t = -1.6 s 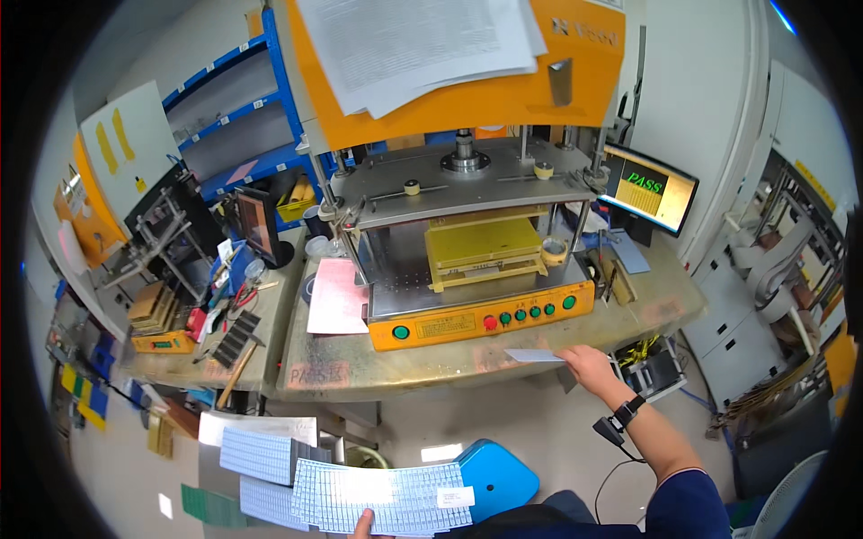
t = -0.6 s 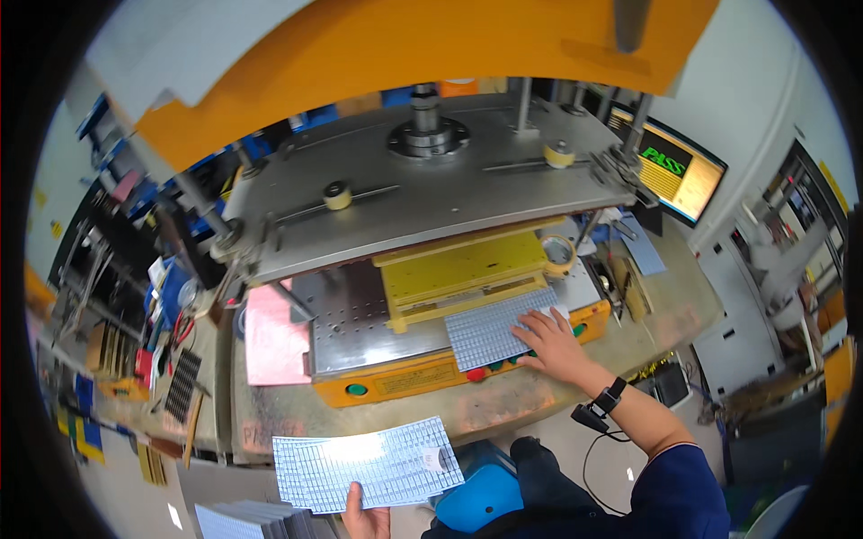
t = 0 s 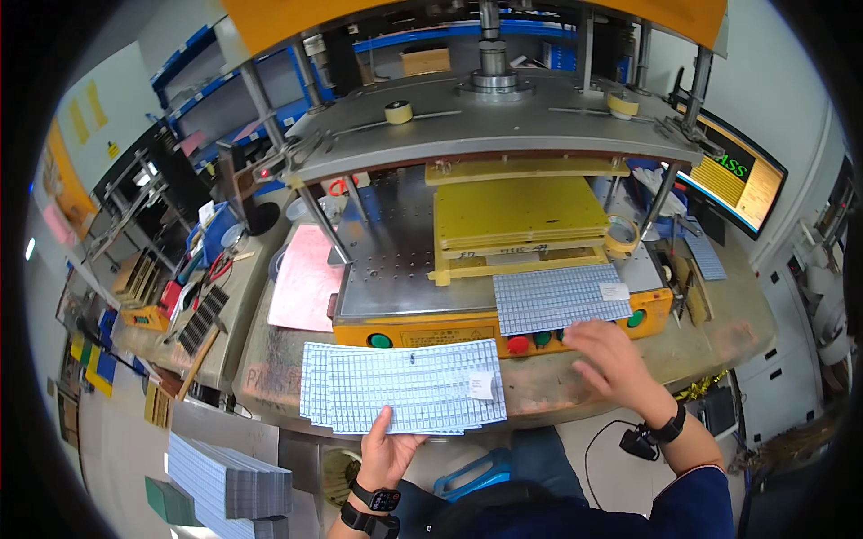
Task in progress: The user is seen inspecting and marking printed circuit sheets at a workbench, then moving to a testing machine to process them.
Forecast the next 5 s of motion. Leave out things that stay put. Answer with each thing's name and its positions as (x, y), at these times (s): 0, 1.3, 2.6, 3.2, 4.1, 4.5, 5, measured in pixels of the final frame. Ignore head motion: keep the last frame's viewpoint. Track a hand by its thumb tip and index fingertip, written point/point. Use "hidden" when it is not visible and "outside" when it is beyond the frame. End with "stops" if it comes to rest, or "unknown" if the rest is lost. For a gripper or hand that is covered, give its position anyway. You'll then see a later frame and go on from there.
bunch of light blue circuit sheets: (402, 388) (434, 403) (407, 404) (412, 408) (389, 409) (391, 407) (394, 414)
small white label: (480, 387) hidden (484, 395) (479, 397) (471, 399) (477, 383) (485, 362)
left hand: (384, 408)/(397, 386) (447, 427)/(468, 430) (393, 418)/(434, 429) (423, 431)/(450, 436) (363, 430)/(374, 409) (370, 431)/(379, 410) (380, 439)/(388, 417)
right hand: (578, 364)/(572, 339) (500, 402)/(492, 397) (496, 398)/(487, 390) (488, 402)/(475, 402) (481, 406)/(469, 388) (480, 400)/(462, 390) (474, 366)/(472, 363)

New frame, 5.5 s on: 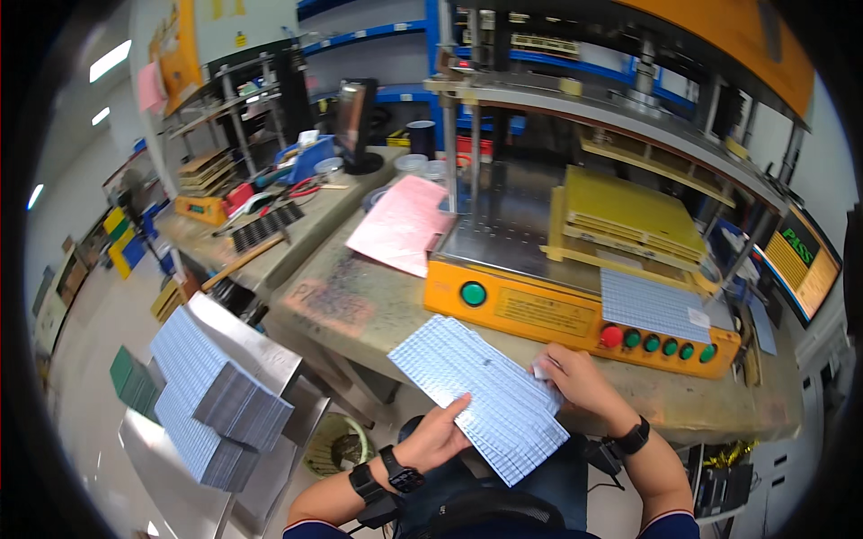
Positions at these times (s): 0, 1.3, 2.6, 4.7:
bunch of light blue circuit sheets: (479, 396) (338, 299) stops
small white label: (543, 368) (530, 421) (439, 470) hidden
left hand: (469, 397)/(484, 394) (519, 424)/(539, 418) (435, 458)/(445, 461) (461, 420)/(462, 426)
right hand: (543, 362)/(541, 364) (539, 415)/(526, 421) (445, 461)/(435, 460) (678, 342)/(682, 318)

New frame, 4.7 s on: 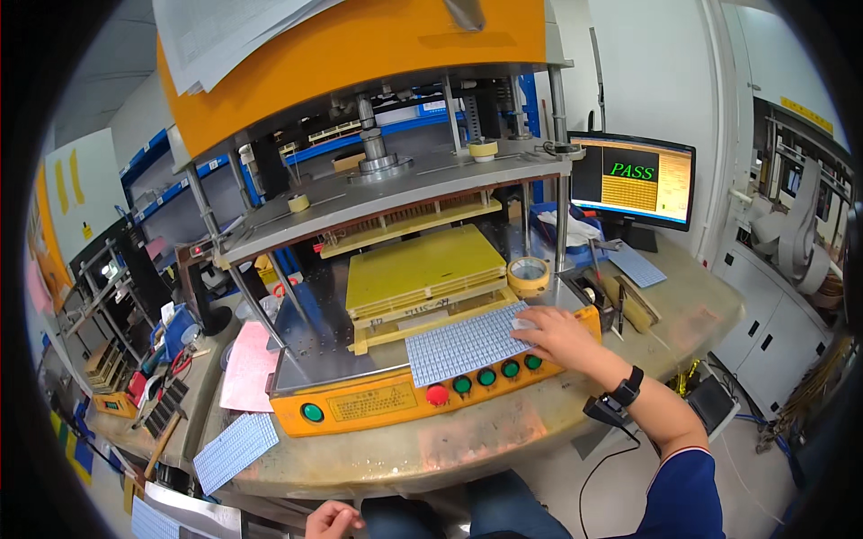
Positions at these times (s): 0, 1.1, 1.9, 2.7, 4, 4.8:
light blue circuit sheet: (471, 344) (460, 357) (459, 357) (460, 357) (457, 355) (444, 351)
small white label: hidden (504, 342) (505, 342) (506, 345) hidden (554, 314)
left hand: (350, 513)/(357, 517) (452, 391)/(460, 358) (454, 389)/(463, 357) (455, 388)/(467, 359) (454, 389)/(474, 359) (466, 393)/(461, 362)
right hand: (528, 351)/(516, 331) (527, 365)/(505, 345) (522, 364)/(510, 337) (522, 362)/(511, 339) (496, 330)/(501, 325) (526, 355)/(506, 341)

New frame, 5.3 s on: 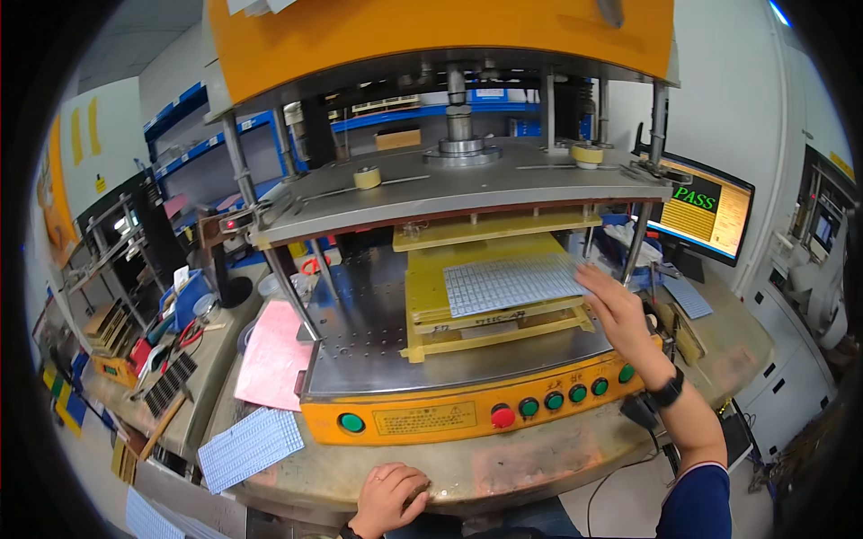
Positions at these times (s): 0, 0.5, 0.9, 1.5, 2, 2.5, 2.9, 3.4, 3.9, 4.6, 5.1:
light blue circuit sheet: (515, 284) (491, 260) (490, 259) (491, 260) (488, 263) (489, 264) (489, 264) hidden hidden hidden (493, 262)
left hand: (430, 492)/(427, 481) (431, 495)/(426, 479) (433, 495)/(428, 479) (433, 496)/(428, 478) (431, 495)/(426, 479) (387, 467)/(378, 457) (381, 461)/(367, 450) (370, 464)/(365, 461) (368, 464)/(362, 460) (378, 444)/(374, 434) (435, 300)/(421, 279)
right hand: (590, 298)/(581, 278) (549, 267)/(543, 248) (546, 266)/(541, 249) (543, 270)/(536, 252) (536, 271)/(530, 261) (554, 419)/(541, 402) (516, 469)/(507, 466) (508, 472)/(501, 467) (506, 474)/(499, 471) (543, 463)/(529, 460) (563, 284)/(566, 262)

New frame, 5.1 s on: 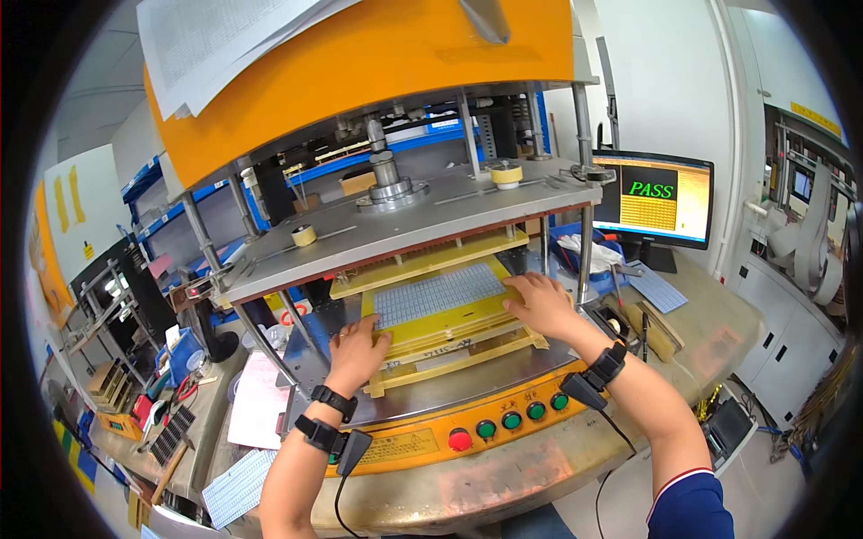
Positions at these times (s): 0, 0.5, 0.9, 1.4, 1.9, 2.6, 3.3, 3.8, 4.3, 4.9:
light blue circuit sheet: (438, 295) (432, 295) (460, 412) (477, 503) (512, 508) (483, 538) (450, 516) (427, 482) (425, 489) (422, 490)
black marker pen: (643, 331) (643, 331) (643, 331) (646, 337) (624, 332) (493, 458) (566, 347) (548, 394) (428, 439) (427, 439)
black pen cap: hidden hidden hidden hidden hidden (468, 476) (375, 473) (350, 472) (358, 478) (358, 478)
left hand: (387, 338)/(374, 320) (372, 333)/(371, 309) (344, 437)/(345, 424) (412, 497)/(420, 489) (461, 496)/(477, 482) (485, 517)/(496, 508) (405, 501)/(417, 493) (381, 490)/(386, 480) (388, 498)/(392, 485) (389, 497)/(393, 485)
right hand: (508, 305)/(509, 283) (497, 288)/(496, 270) (558, 407)/(555, 389) (639, 331)/(645, 330) (635, 339)/(629, 326) (514, 461)/(499, 449) (563, 369)/(553, 360) (527, 405)/(505, 373) (411, 448)/(416, 448) (407, 446)/(418, 445)

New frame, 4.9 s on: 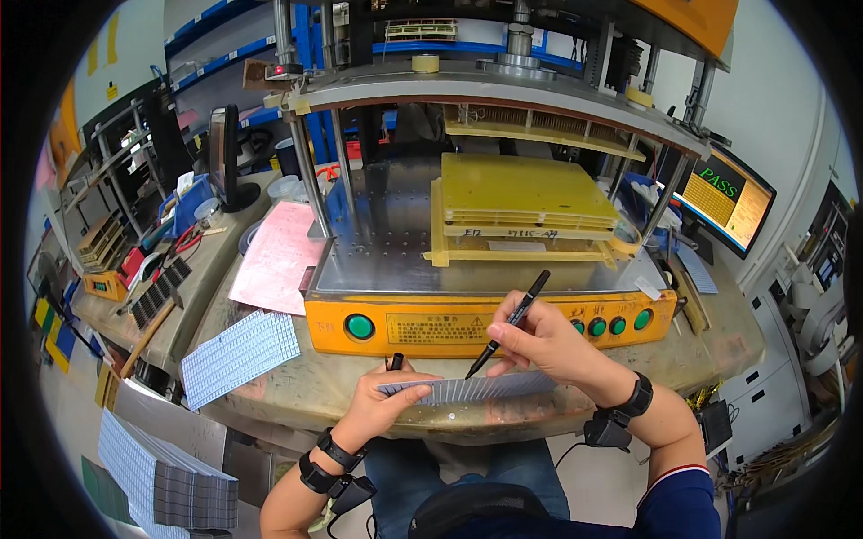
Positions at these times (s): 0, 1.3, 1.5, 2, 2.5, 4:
light blue circuit sheet: (468, 388) (475, 389) (447, 436) hidden hidden (159, 538)
black marker pen: (510, 323) (559, 310) (589, 308) (603, 327) (608, 327) (584, 358)
black pen cap: (396, 361) (383, 366) (354, 412) (210, 519) hidden outside
left hand: (429, 391)/(437, 376) (414, 392)/(417, 380) (393, 445)/(398, 426) unknown
right hand: (492, 327)/(498, 329) (540, 304)/(539, 310) (602, 282)/(592, 287) (607, 304)/(597, 308) (611, 309)/(601, 311) (588, 340)/(582, 339)

